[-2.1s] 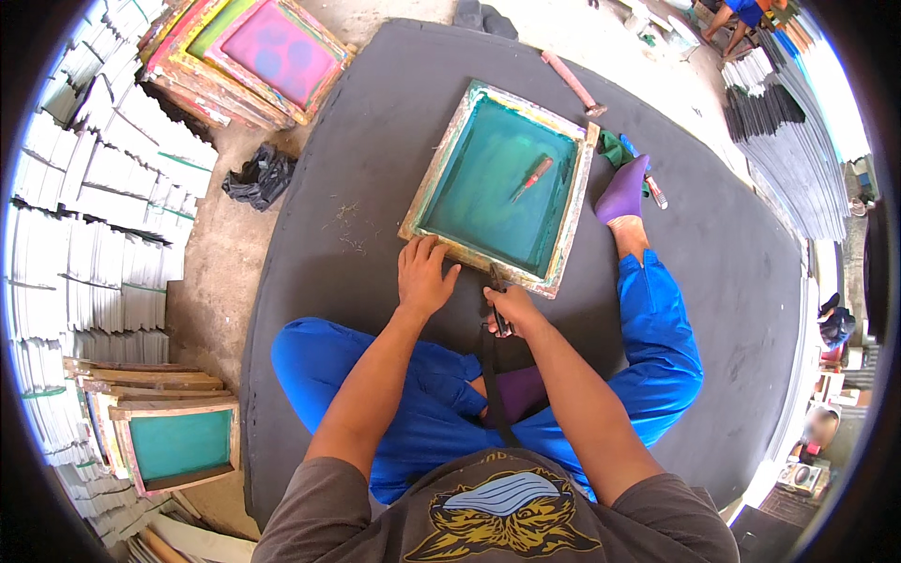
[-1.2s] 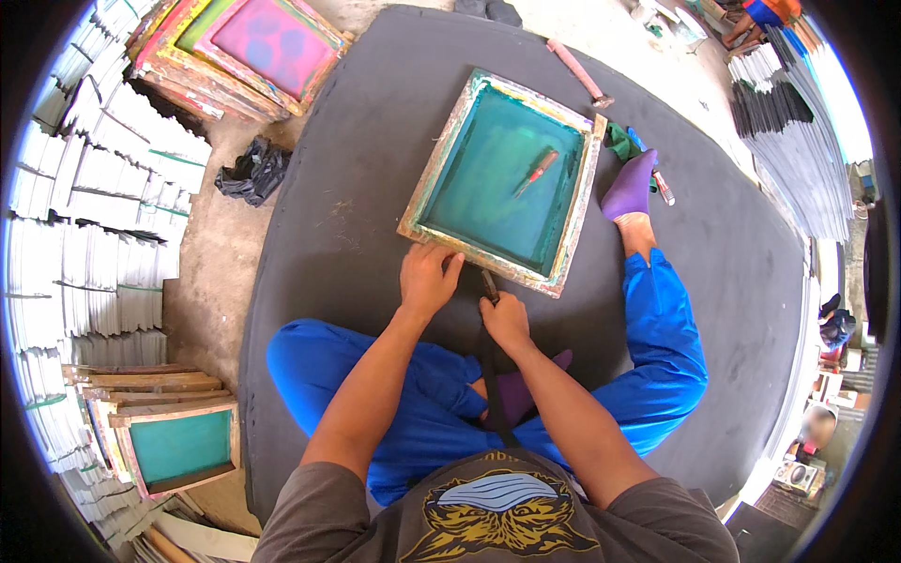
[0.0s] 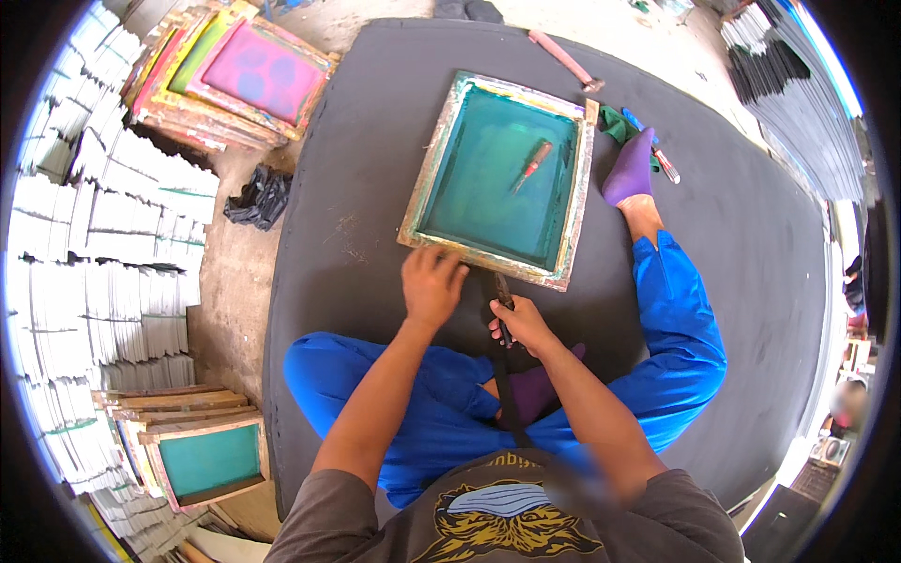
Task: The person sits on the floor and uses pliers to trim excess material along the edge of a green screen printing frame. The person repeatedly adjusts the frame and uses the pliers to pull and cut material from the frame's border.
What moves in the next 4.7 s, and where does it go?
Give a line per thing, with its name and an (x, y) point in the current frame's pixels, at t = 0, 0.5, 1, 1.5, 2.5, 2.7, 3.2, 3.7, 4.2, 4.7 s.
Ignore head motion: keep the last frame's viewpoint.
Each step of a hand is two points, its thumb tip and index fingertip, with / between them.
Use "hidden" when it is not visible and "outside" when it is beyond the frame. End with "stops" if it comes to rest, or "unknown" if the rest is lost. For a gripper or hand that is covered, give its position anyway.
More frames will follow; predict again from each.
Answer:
left hand: (461, 268)/(455, 253) (485, 278)/(491, 262) (481, 270)/(483, 266) (441, 257)/(435, 252) (418, 246)/(406, 232) (420, 249)/(409, 236) (424, 254)/(416, 244) (427, 252)/(420, 244) (422, 251)/(416, 246) (451, 259)/(445, 254)
right hand: (493, 303)/(495, 311) (505, 305)/(503, 312) (505, 308)/(503, 314) (487, 303)/(488, 311) (495, 284)/(504, 299) (498, 285)/(504, 300) (504, 294)/(521, 300) (509, 297)/(515, 309) (512, 306)/(513, 306) (481, 315)/(484, 310)

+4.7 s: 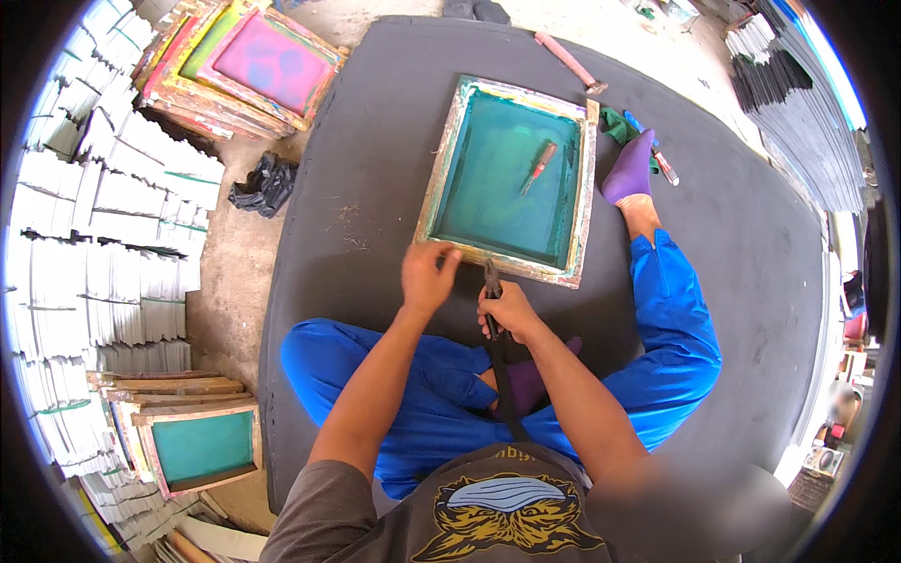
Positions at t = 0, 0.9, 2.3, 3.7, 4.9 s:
dark metal pliers: (493, 291) (512, 291) (510, 281) (418, 274) (506, 293)
left hand: (452, 251)/(446, 245) (365, 235)/(366, 242) (373, 235)/(375, 242) (360, 227)/(370, 239) (410, 232)/(406, 233)
right hand: (479, 307)/(483, 302) (500, 287)/(506, 294) (509, 293)/(510, 295) (410, 291)/(413, 287) (494, 291)/(501, 300)

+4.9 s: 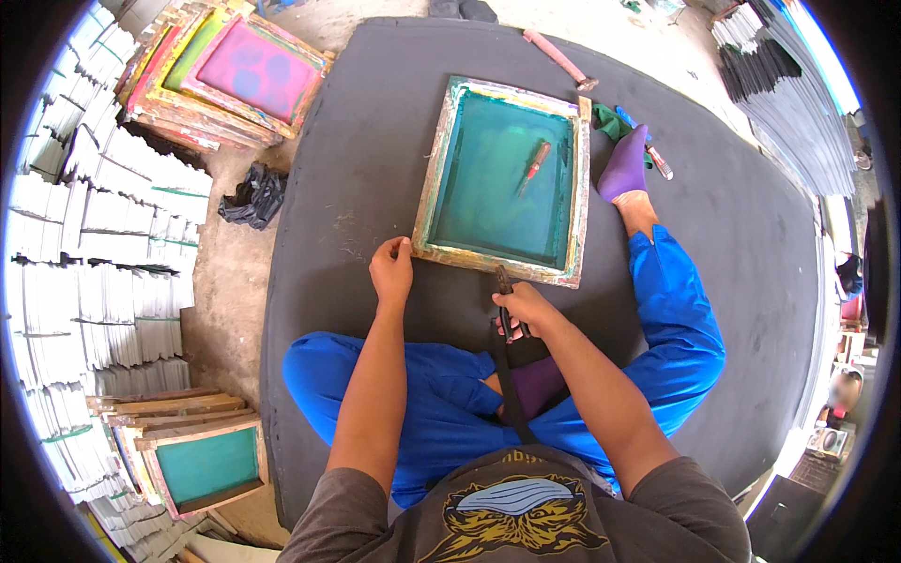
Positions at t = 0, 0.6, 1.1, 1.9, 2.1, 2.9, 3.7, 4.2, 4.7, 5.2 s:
dark metal pliers: (505, 296) (513, 287) (506, 282) (501, 284) (500, 284) (478, 291) (445, 301) (448, 306) (486, 291) (489, 288)
left hand: (405, 239)/(400, 239) (414, 237)/(410, 241) (415, 237)/(413, 242) (411, 239)/(408, 241) (411, 239)/(408, 242) (456, 250)/(451, 248) (409, 241)/(410, 251) (368, 243)/(371, 252) (375, 241)/(365, 239) (415, 250)/(408, 248)
right hand: (493, 295)/(500, 303) (505, 294)/(511, 301) (507, 296)/(510, 298) (502, 300)/(505, 301) (501, 299)/(504, 299) (467, 305)/(470, 303) (432, 296)/(429, 298) (434, 305)/(433, 308) (474, 289)/(478, 295) (476, 284)/(483, 296)

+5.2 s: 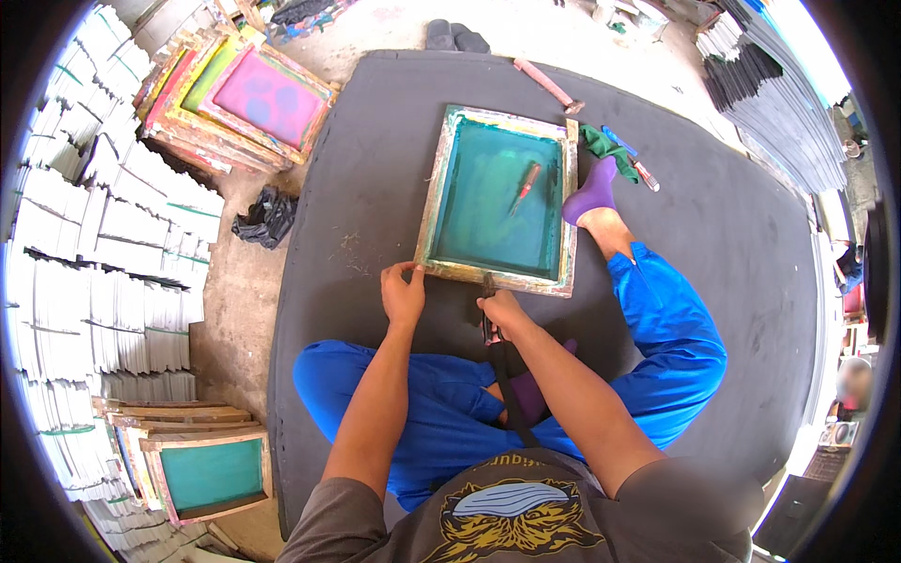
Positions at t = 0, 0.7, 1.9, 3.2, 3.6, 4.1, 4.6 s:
dark metal pliers: (489, 303) (490, 297) (461, 308) (493, 298) (496, 292) (495, 287) (491, 295)
left hand: (418, 267)/(412, 266) (420, 270)/(414, 269) (450, 279)/(447, 280) (391, 261)/(382, 263) (406, 265)/(399, 266) (413, 266)/(408, 268) (413, 267)/(409, 270)
right hand: (476, 300)/(483, 311) (485, 311)/(485, 313) (450, 322)/(452, 318) (481, 297)/(488, 304) (492, 298)/(502, 300) (497, 297)/(502, 295) (488, 300)/(499, 304)

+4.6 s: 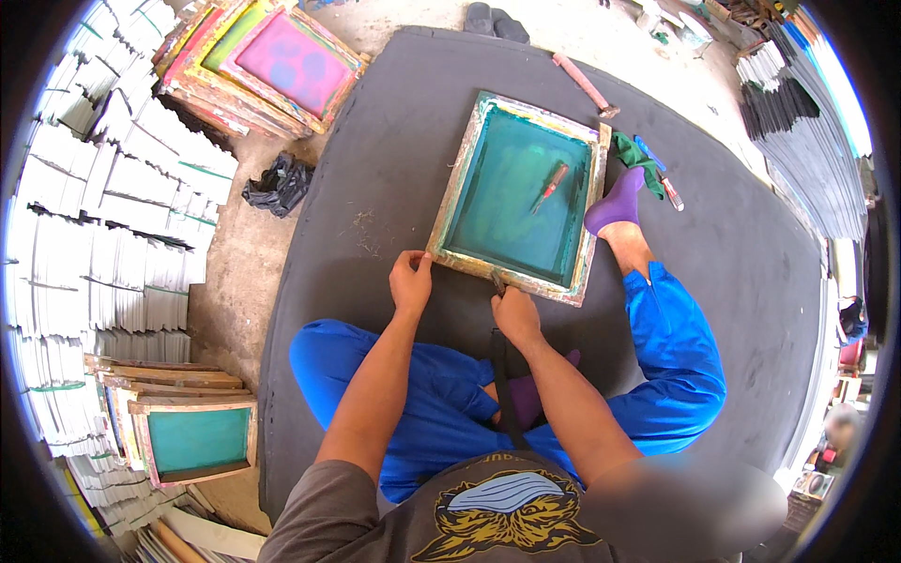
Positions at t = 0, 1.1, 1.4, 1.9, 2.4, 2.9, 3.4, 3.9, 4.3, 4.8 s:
dark metal pliers: (501, 291) (510, 295) (509, 291) (507, 289) (502, 296) (446, 275) (419, 261) (440, 281) (513, 299) (516, 293)
left hand: (426, 253)/(421, 255) (429, 251)/(424, 253) (430, 251)/(424, 253) (431, 251)/(424, 254) (429, 252)/(422, 255) (424, 245)/(432, 252) (394, 234)/(404, 235) (371, 235)/(367, 229) (435, 246)/(428, 241) (438, 248)/(431, 244)
right hand: (498, 296)/(508, 301) (500, 297)/(514, 297) (508, 301)/(513, 295) (508, 300)/(509, 296) (501, 306)/(504, 301) (440, 291)/(441, 288) (408, 262)/(418, 272) (429, 286)/(440, 291) (501, 304)/(514, 302) (505, 298)/(522, 306)

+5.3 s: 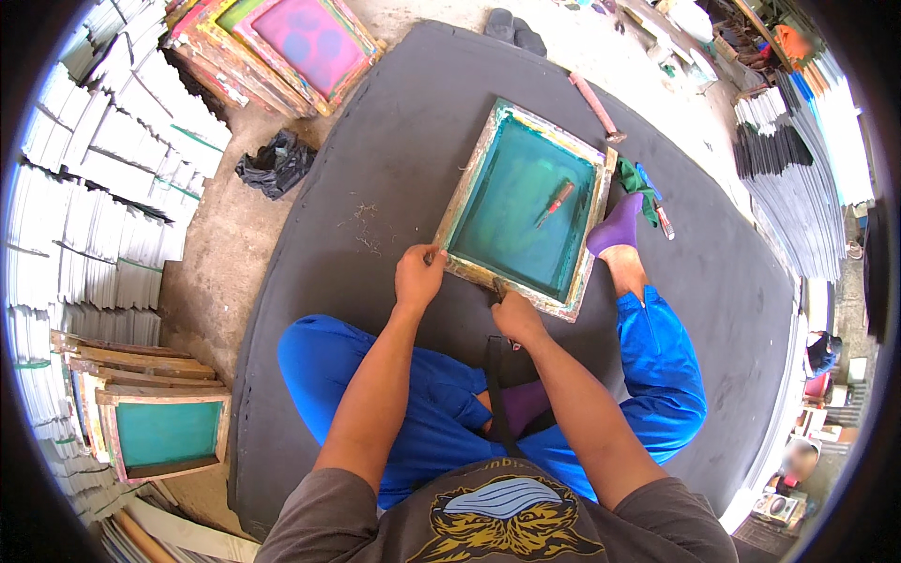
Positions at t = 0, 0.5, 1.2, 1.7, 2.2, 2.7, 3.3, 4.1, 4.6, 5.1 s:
right hand: (498, 306)/(507, 316) (492, 306)/(500, 310) (507, 305)/(528, 312) (506, 307)/(519, 319) (492, 311)/(503, 314) (488, 305)/(477, 314) (489, 305)/(499, 309) (504, 296)/(515, 305) (487, 303)/(494, 309) (479, 305)/(490, 306)

